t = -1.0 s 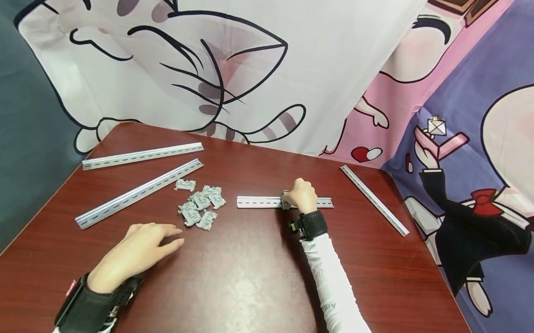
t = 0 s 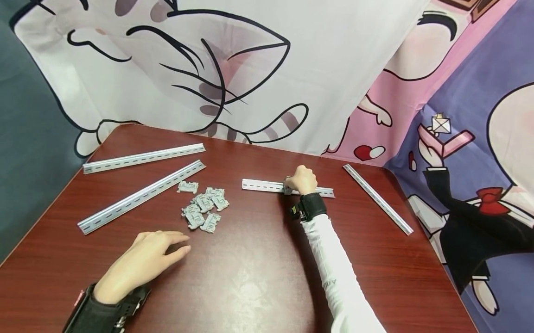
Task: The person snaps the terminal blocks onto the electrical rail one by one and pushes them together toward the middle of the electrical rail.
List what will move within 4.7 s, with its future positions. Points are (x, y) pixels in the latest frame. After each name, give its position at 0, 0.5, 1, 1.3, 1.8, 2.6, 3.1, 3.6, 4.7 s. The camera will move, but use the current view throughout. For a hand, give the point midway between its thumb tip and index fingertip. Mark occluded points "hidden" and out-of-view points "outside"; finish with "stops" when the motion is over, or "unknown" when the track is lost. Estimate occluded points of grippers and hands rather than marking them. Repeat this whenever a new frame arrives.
slotted metal rail: (289, 189) (288, 183) (288, 179) (288, 175) (288, 169) (286, 163) (286, 159) stops
group of gray terminal blocks: (288, 188) (287, 183) (286, 178) (287, 174) (286, 168) (285, 163) (284, 159) (284, 157) (285, 154)
left hand: (184, 246) (185, 246) (188, 249) (188, 250) (187, 251) (187, 251) (185, 250) (185, 250) (165, 198)
right hand: (284, 181) (283, 175) (283, 171) (282, 167) (281, 161) (281, 157) (281, 151) (281, 151) (307, 190)

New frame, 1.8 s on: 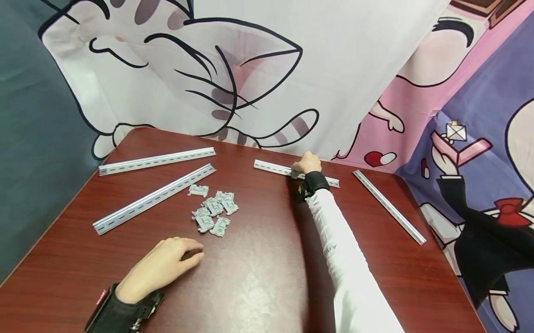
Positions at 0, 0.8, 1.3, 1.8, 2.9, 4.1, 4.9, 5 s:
slotted metal rail: (297, 174) (296, 167) (295, 163) stops
group of gray terminal blocks: (295, 173) (294, 167) (294, 163) (294, 161) stops
slotted metal rail: (159, 197) (159, 197) (159, 197) (159, 197) (159, 197) (170, 184) (193, 178) (196, 177)
left hand: (198, 253) (197, 254) (196, 252) (195, 253) (177, 200) (204, 179) (222, 179) (224, 179)
right hand: (291, 166) (290, 161) (290, 156) (290, 155) (317, 195) (305, 222) (298, 232) (299, 233)

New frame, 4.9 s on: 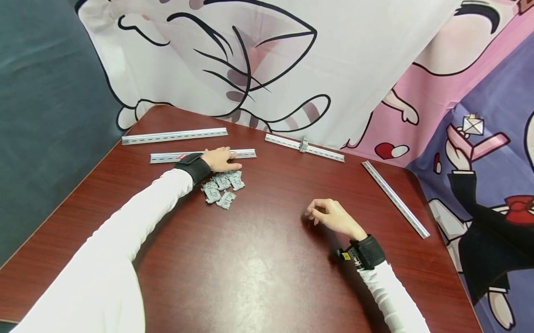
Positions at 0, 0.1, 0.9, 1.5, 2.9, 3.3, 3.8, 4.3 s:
slotted metal rail: (205, 156) (208, 156) (231, 157) (251, 163) (290, 188) (298, 193) stops
left hand: (232, 160) (235, 160) (255, 166) (273, 175) (310, 206) (318, 212) (318, 212) (269, 199)
right hand: (301, 214) (301, 215) (303, 218) (302, 220) (310, 227) (318, 234) (320, 232) (307, 216)

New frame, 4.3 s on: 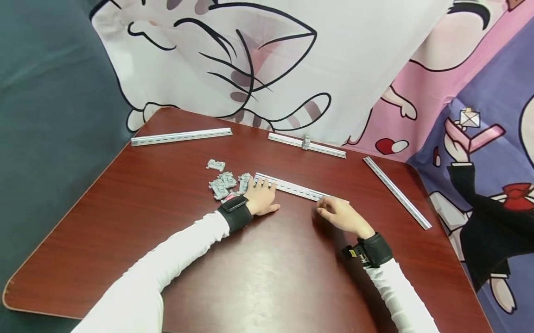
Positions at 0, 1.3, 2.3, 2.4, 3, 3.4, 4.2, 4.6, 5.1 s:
gray terminal block: (244, 184) (247, 188) (257, 185) stops
left hand: (274, 195) (241, 194) (251, 188) (250, 188) (243, 206) (242, 209) (235, 193) (233, 191) (230, 186)
right hand: (311, 210) (306, 204) (252, 188) (253, 189) (254, 193) (250, 195) (249, 192) (250, 192) (254, 189)

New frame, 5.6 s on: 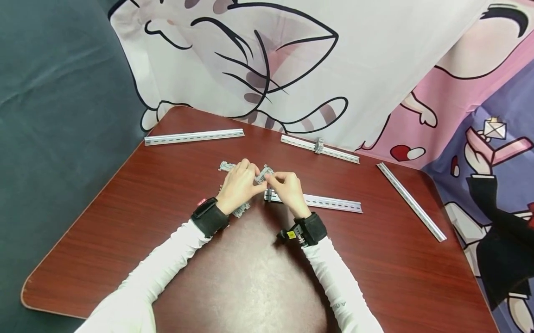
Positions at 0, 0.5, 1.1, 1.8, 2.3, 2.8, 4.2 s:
gray terminal block: (264, 174) (283, 179) (280, 193) stops
gray terminal block: (241, 210) (241, 210) (241, 210) (241, 210) (241, 210) (241, 210) (259, 194)
left hand: (255, 180) (257, 196) (259, 204) (257, 204) (257, 205) (242, 200) (248, 198)
right hand: (260, 179) (279, 182) (279, 193) (275, 193) (273, 192) (272, 194) (270, 183)

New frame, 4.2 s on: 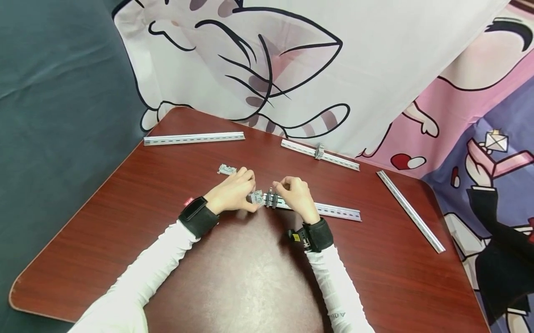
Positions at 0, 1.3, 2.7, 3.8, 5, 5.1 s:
gray terminal block: (258, 198) (301, 194) (334, 209) (334, 207) (319, 206) (318, 206)
left hand: (247, 202) (260, 209) (260, 208) (261, 207) (257, 210) (257, 210)
right hand: (269, 188) (297, 195) (331, 207) (333, 208) (314, 209) (312, 208)

